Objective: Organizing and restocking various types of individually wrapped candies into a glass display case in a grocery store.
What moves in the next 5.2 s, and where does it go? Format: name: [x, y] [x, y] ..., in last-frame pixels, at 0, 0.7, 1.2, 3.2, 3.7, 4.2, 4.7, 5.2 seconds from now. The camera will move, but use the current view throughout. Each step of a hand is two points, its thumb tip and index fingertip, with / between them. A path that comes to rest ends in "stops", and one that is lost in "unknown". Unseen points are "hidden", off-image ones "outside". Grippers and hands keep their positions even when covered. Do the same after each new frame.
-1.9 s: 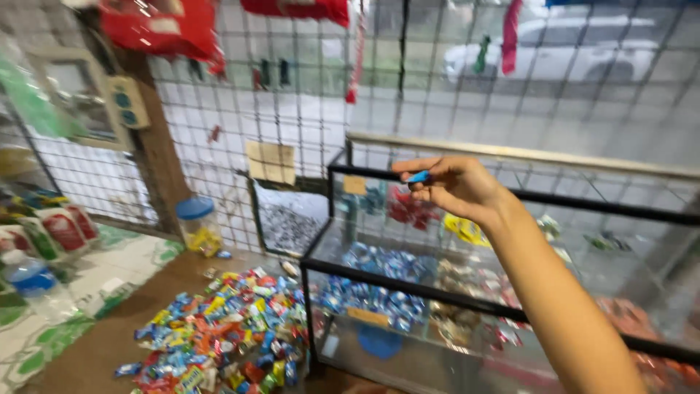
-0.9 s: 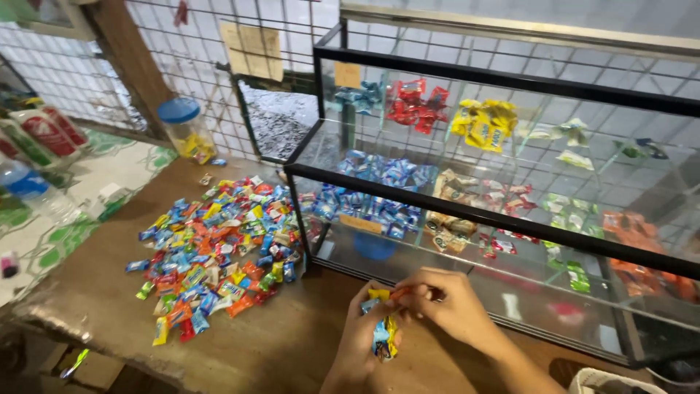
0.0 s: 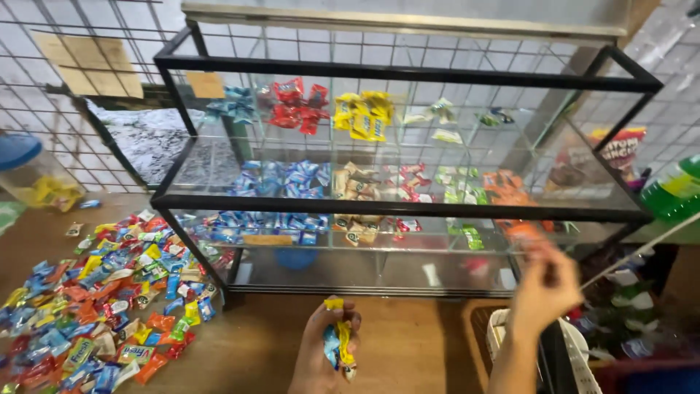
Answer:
handful of mixed candies: [339, 344] [362, 337] [364, 353] hidden [364, 336] [340, 322] [306, 328] [268, 321]
yellow candy: hidden [361, 305] [384, 329] [384, 20] [350, 97] [350, 97] hidden hidden
light blue candy: hidden hidden hidden hidden [369, 322] [372, 245] [203, 140] hidden
left hand: [337, 312]/[348, 308] [364, 310]/[370, 311] [364, 321]/[367, 314] unknown
right hand: [534, 250]/[534, 242] [369, 367]/[373, 335] [404, 319]/[401, 320] [369, 44]/[386, 22] [364, 302]/[353, 281] [385, 257]/[390, 252] [229, 175]/[222, 165] [194, 200]/[186, 186]

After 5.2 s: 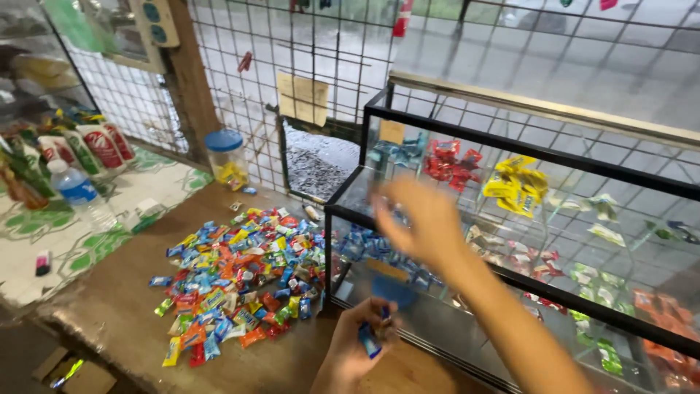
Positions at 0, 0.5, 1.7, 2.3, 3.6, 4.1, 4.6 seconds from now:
handful of mixed candies: [373, 334] [399, 330] hidden hidden hidden hidden hidden
beige coffee candies: hidden [416, 323] [485, 361] [472, 346] hidden hidden hidden
left hand: [376, 320]/[381, 309] [398, 312]/[404, 295] [406, 247]/[414, 231] [406, 265]/[401, 251] [311, 358]/[283, 339] [249, 310]/[235, 289] [270, 307]/[268, 298]
right hand: [380, 210]/[379, 198] [422, 334]/[421, 318] [493, 347]/[485, 350] [486, 350]/[477, 354] [448, 286]/[467, 261] [471, 289]/[479, 280] [472, 282]/[498, 274]

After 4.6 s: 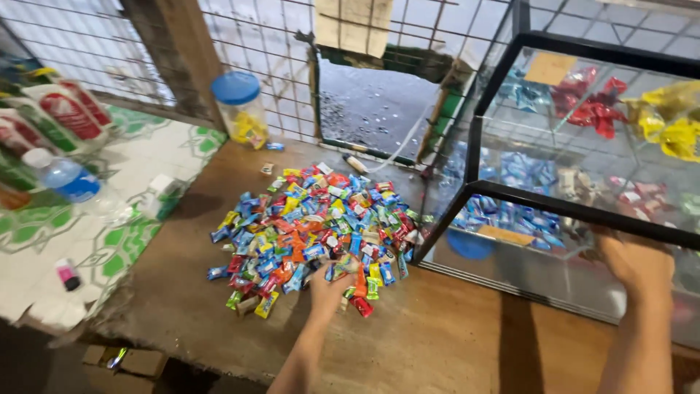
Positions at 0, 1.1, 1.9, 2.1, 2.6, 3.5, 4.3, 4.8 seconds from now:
handful of colorful candies: [342, 268] [498, 336] [585, 315] [567, 299] [555, 295] [580, 303] [530, 290] [533, 296]
green Fresh candy: hidden [508, 332] [574, 296] [557, 279] [546, 280] [571, 287] outside outside
left hand: [353, 275]/[347, 265] [517, 341]/[513, 337] [611, 312]/[601, 312] [587, 287]/[576, 283] [572, 288]/[564, 287] [599, 295]/[595, 295] [553, 295]/[565, 274] unknown
right hand: [591, 221]/[615, 209] [548, 334]/[525, 315] [651, 300]/[654, 283] [644, 240]/[685, 220] unknown

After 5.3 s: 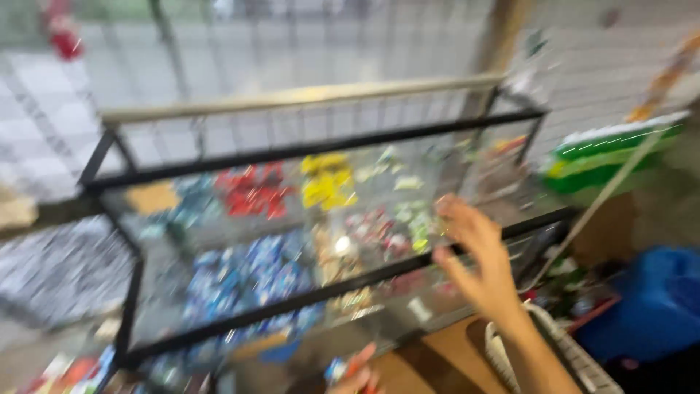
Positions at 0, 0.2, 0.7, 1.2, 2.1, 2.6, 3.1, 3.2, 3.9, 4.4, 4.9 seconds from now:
handful of colorful candies: [341, 373] [356, 391] outside [350, 393] outside outside outside outside stops
green Fresh candy: [467, 168] [471, 149] stops
red and white candy: hidden hidden [369, 387] [392, 342] hidden hidden hidden hidden hidden hidden hidden
orange candy: hidden hidden hidden hidden [406, 275] [464, 261] hidden hidden hidden hidden hidden
green candy: hidden hidden outside outside outside outside outside [394, 392] hidden hidden hidden
green candy: hidden hidden hidden hidden hidden hidden hidden hidden [415, 385] [425, 385] [484, 241]
left hand: [364, 379]/[368, 351] [362, 367]/[368, 342] [350, 356]/[368, 344] [350, 354]/[364, 343] [353, 356]/[369, 346] [353, 358]/[369, 347] [399, 361]/[413, 354] [408, 359]/[421, 352] [399, 358]/[412, 353] [399, 354]/[421, 345] [399, 356]/[417, 353]
right hand: [441, 257]/[438, 228] [399, 347]/[398, 322] [370, 393]/[370, 377] [403, 356]/[398, 357] [422, 272]/[426, 267] [468, 267]/[473, 264] [494, 266]/[495, 262] [471, 318]/[469, 314] [473, 271]/[481, 249] [443, 389]/[427, 377] [479, 251]/[484, 251]

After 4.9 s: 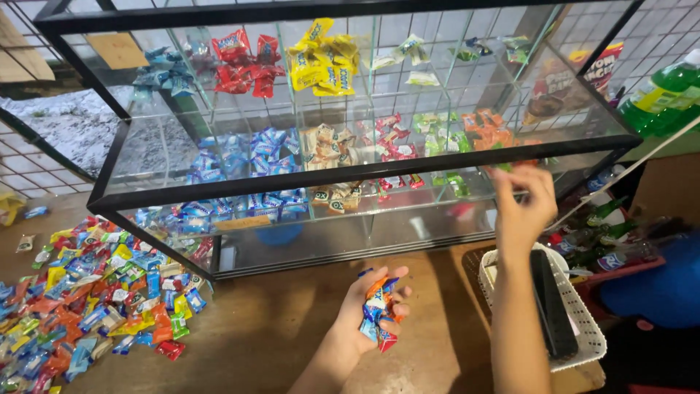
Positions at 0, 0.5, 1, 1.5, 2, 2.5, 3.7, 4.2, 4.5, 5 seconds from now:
handful of colorful candies: [380, 310] [368, 300] [366, 307] [362, 305] [364, 312] [352, 311] [197, 281] [101, 62] [130, 14] [332, 269]
light blue candy: hidden hidden [370, 334] [367, 329] [396, 312] [390, 288] [232, 209] outside hidden hidden
blue and white candy: hidden hidden hidden hidden [420, 303] [412, 280] hidden hidden hidden [391, 243]
red Maxx candy: [387, 340] [383, 324] [399, 324] [388, 362] [421, 335] [419, 318] hidden hidden hidden [415, 287]
left hand: [381, 271]/[400, 271] [359, 263]/[377, 260] [354, 269]/[370, 269] [345, 270]/[358, 266] [366, 280]/[374, 276] [381, 303]/[376, 286] [220, 235]/[203, 228] [110, 22]/[87, 7] outside [341, 244]/[358, 258]
right hand: [492, 179]/[499, 179] [386, 343]/[384, 307] [386, 327]/[385, 312] [383, 349]/[371, 320] [411, 307]/[404, 302] [404, 286]/[401, 279] unknown

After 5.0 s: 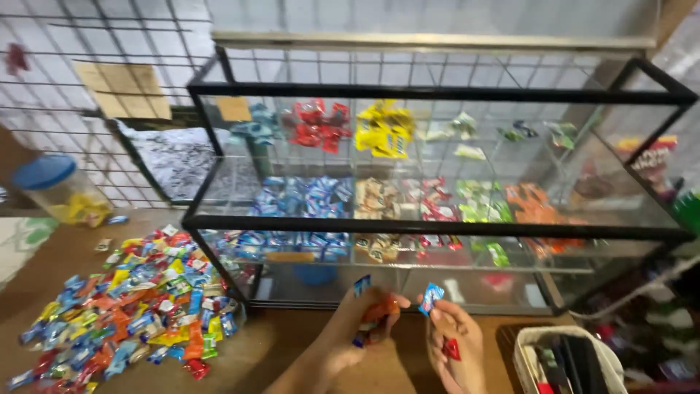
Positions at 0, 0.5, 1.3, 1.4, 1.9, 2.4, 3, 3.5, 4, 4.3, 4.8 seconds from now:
handful of colorful candies: [373, 312] [356, 339] [332, 352] [331, 348] [322, 351] [302, 348] [330, 348] [351, 338] [367, 330] [369, 329] [323, 326]
blue and white candy: [431, 298] [421, 282] hidden hidden hidden hidden hidden hidden hidden hidden hidden
red Maxx candy: [452, 348] [439, 325] [348, 339] [348, 324] [359, 356] outside [488, 308] [517, 113] [416, 325] [395, 299] [356, 249]
pale green candy: hidden hidden [322, 341] [312, 316] [334, 345] [342, 366] [474, 253] hidden hidden hidden hidden
left hand: [385, 288]/[398, 306] [343, 307]/[381, 321] [298, 312]/[345, 326] [301, 311]/[347, 325] [314, 317]/[329, 318] [294, 325]/[304, 315] [327, 341]/[340, 318] unknown
right hand: [439, 314]/[436, 303] [427, 292]/[429, 286] [321, 326]/[317, 319] [325, 306]/[323, 300] [337, 323]/[332, 314] [354, 364]/[344, 353] [491, 259]/[496, 254] [528, 65]/[537, 58] [408, 300]/[417, 290] [375, 315]/[389, 319] [373, 248]/[374, 242]

